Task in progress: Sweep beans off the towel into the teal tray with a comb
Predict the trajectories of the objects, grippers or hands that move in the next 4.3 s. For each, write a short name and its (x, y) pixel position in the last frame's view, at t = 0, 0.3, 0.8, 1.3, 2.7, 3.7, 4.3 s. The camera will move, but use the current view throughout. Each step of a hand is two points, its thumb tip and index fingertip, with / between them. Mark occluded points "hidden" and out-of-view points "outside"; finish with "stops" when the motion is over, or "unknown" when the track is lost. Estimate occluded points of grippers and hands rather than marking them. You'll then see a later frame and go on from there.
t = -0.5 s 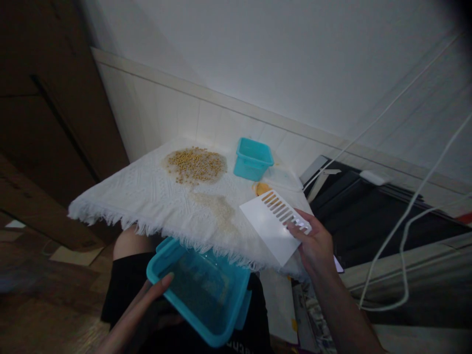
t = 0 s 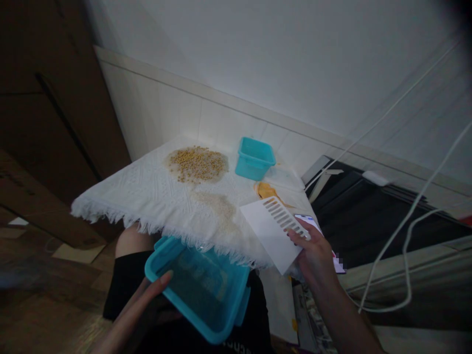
white plastic comb scraper: (274, 230) (282, 226) (269, 230) (251, 240) (226, 244) (236, 220) (221, 220)
left hand: (172, 266)/(168, 247) (173, 269)/(167, 253) (175, 267)/(169, 253) (172, 261)/(168, 258) unknown
right hand: (286, 228)/(293, 219) (292, 226)/(301, 215) (284, 232)/(283, 221) (280, 247)/(265, 244) (263, 256)/(239, 255) (260, 221)/(249, 219) (253, 227)/(233, 225)

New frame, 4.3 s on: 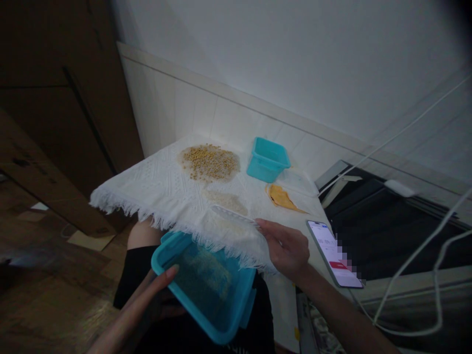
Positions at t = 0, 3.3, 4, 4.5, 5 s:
large teal plastic tray: (206, 285) (206, 287) (211, 282) (206, 280) (199, 277)
white plastic comb scraper: (236, 220) (234, 219) (255, 261) (244, 244) (223, 231)
left hand: (176, 258)/(170, 252) (180, 222)/(175, 214) (184, 263)/(181, 252) (179, 257)/(174, 253) (180, 231)/(175, 214)
right hand: (269, 231)/(249, 227) (266, 229)/(248, 226) (307, 283)/(281, 282) (288, 261)/(262, 259) (263, 243)/(238, 238)

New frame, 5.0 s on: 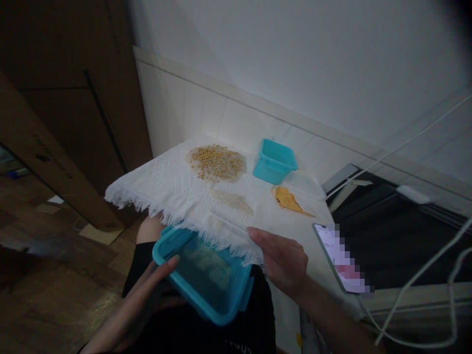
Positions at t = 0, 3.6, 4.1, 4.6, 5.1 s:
white plastic comb scraper: (230, 229) (230, 216) (244, 225) (247, 202) (223, 191)
left hand: (186, 228)/(182, 212) (171, 250)/(178, 238) unknown
right hand: (269, 243)/(245, 236) (260, 232)/(238, 224) (275, 234)/(257, 227) (266, 208)/(257, 200) (241, 196)/(231, 188)

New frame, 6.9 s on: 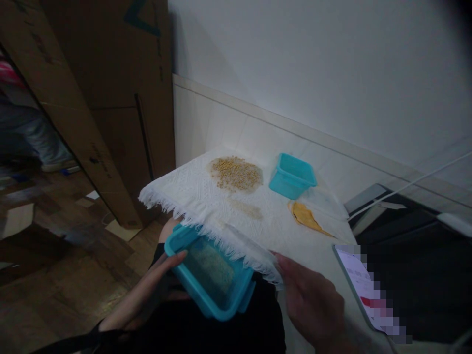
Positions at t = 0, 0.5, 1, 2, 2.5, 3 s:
large teal plastic tray: (211, 271) (206, 268) (213, 274) hidden hidden (218, 279)
white plastic comb scraper: (249, 248) (214, 243) (300, 224) (249, 197) (238, 212) (272, 222)
left hand: (188, 235)/(184, 221) (179, 245)/(179, 233) (190, 229)/(192, 221) unknown
right hand: (288, 268)/(264, 257) (258, 271)/(233, 266) (317, 229)/(317, 221) (264, 200)/(260, 190) (260, 219)/(247, 211) (292, 232)/(280, 224)

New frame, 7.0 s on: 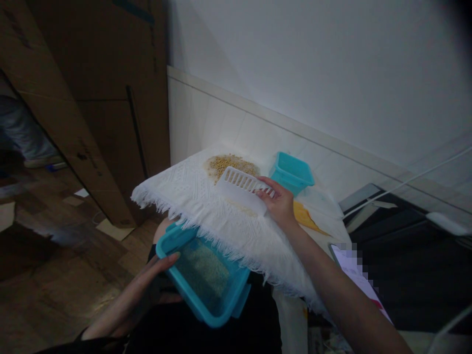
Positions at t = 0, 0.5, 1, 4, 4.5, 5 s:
white plastic comb scraper: (243, 189) (235, 210) (275, 222) (281, 214) (277, 200) (250, 186)
left hand: (181, 247)/(167, 228) (182, 247)/(166, 228) (189, 233)/(193, 226) unknown
right hand: (255, 189)/(255, 180) (256, 215)/(243, 206) (295, 231)/(285, 222) (297, 230)/(300, 215) (284, 200)/(294, 198) (261, 187)/(268, 184)

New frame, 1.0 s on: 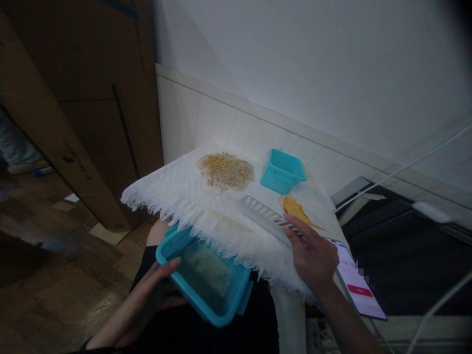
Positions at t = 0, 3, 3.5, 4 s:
large teal plastic tray: (205, 274) hidden hidden (194, 268)
white plastic comb scraper: (267, 218) (273, 210) (269, 196) (243, 183)
right hand: (286, 227)/(276, 218) (289, 225)/(291, 210) (276, 196)/(286, 194) (254, 184)/(261, 181)

